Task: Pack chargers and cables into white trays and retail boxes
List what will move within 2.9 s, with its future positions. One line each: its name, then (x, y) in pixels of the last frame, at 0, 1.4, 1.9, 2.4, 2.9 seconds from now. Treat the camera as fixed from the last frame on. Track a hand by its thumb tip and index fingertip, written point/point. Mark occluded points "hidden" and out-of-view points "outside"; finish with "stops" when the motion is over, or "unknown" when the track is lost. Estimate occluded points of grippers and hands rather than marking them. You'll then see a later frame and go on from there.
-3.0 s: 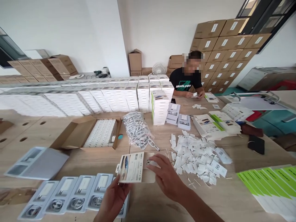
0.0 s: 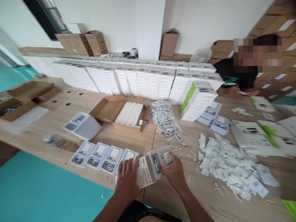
white and green retail box: (141, 173) (195, 157) (190, 178) (186, 180) (190, 179)
right hand: (164, 165)/(171, 151) (224, 169)/(206, 161) (219, 169)/(212, 163) (203, 164)/(199, 165) (216, 169)/(201, 160)

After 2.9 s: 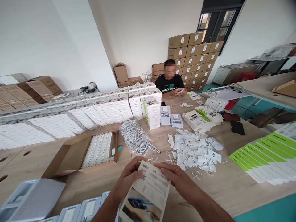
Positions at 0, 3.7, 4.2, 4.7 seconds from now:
white tray with charger and cable: (49, 220) (49, 220) (49, 220) outside
left hand: (142, 172)/(145, 162) (250, 178)/(246, 186) unknown

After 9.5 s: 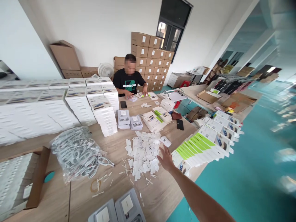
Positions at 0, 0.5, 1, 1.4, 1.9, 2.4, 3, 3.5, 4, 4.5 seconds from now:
white and green retail box: (152, 120) (153, 119) (138, 135) outside outside outside (106, 216) (86, 210) outside outside
right hand: (160, 155)/(161, 147) (154, 127)/(154, 123) (145, 142)/(142, 139) outside/(98, 205) (110, 201)/(111, 197) (110, 211)/(107, 210) (122, 197)/(117, 199) (152, 152)/(147, 149) (153, 151)/(149, 148) (118, 170)/(116, 169)

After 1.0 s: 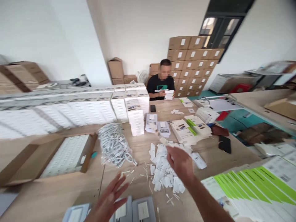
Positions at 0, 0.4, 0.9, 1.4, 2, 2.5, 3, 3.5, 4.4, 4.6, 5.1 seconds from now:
white and green retail box: (163, 142) outside outside (105, 212) (123, 208) (110, 193) (97, 198) (70, 220) outside outside outside
small white hang tab: hidden hidden hidden hidden hidden hidden hidden hidden (148, 160) (131, 184) (135, 187)
left hand: (111, 188)/(119, 176) (109, 204)/(114, 194) outside/(115, 215) (116, 195)/(114, 191) (128, 191)/(123, 187) (105, 179)/(104, 176) (88, 181)/(88, 179) (54, 212)/(57, 201) (81, 183)/(77, 199) (120, 183)/(120, 191) (134, 192)/(133, 196)
right hand: (169, 152)/(166, 147) (121, 215)/(119, 194) (128, 196)/(129, 193) (126, 205)/(125, 203) (139, 199)/(134, 198) (177, 166)/(171, 159) (178, 164)/(173, 159) (139, 170)/(137, 168) (146, 161)/(147, 161) (131, 188)/(132, 186) (134, 206)/(138, 206)

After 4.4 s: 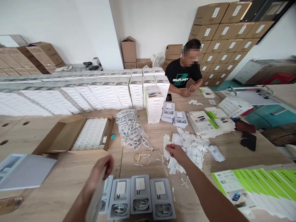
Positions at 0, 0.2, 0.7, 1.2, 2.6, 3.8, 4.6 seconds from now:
white and green retail box: (96, 197) (125, 201) (140, 202) (150, 173) outside (124, 209) (128, 204)
small white hang tab: (166, 146) (156, 166) (161, 169) (182, 177) (154, 203) (147, 171) (146, 184)
left hand: (113, 159)/(111, 170) (149, 164)/(148, 170) (161, 173)/(158, 176) (171, 156)/(162, 160) (155, 206)/(151, 218) (143, 174)/(139, 183) (134, 151)/(133, 163)
right hand: (165, 147)/(166, 148) (156, 169)/(156, 168) (161, 184)/(163, 184) (183, 170)/(181, 166) (163, 207)/(152, 201) (167, 163)/(166, 164) (154, 183)/(154, 184)

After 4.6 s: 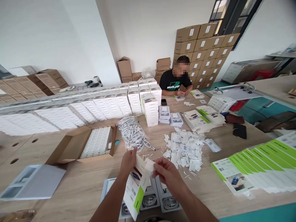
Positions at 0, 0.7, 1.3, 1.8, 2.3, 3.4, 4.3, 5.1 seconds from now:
white and green retail box: (136, 186) (147, 174) (144, 176) (143, 171) (144, 164) (147, 165) (141, 164) (147, 160)
small white hang tab: (149, 166) (155, 150) (145, 150) (143, 152) (147, 149) hidden hidden hidden
left hand: (137, 146)/(137, 157) (142, 152)/(143, 154) (138, 157)/(143, 150) (140, 163)/(145, 152) (145, 156)/(147, 153) (143, 146)/(151, 148) (130, 168)/(149, 162) (137, 149)/(131, 139)
right hand: (155, 164)/(156, 166) (161, 149)/(160, 149) (161, 152)/(150, 155) (160, 148)/(150, 151) (159, 150)/(156, 144) (153, 144)/(156, 142) (146, 157)/(151, 154) (159, 152)/(154, 149)

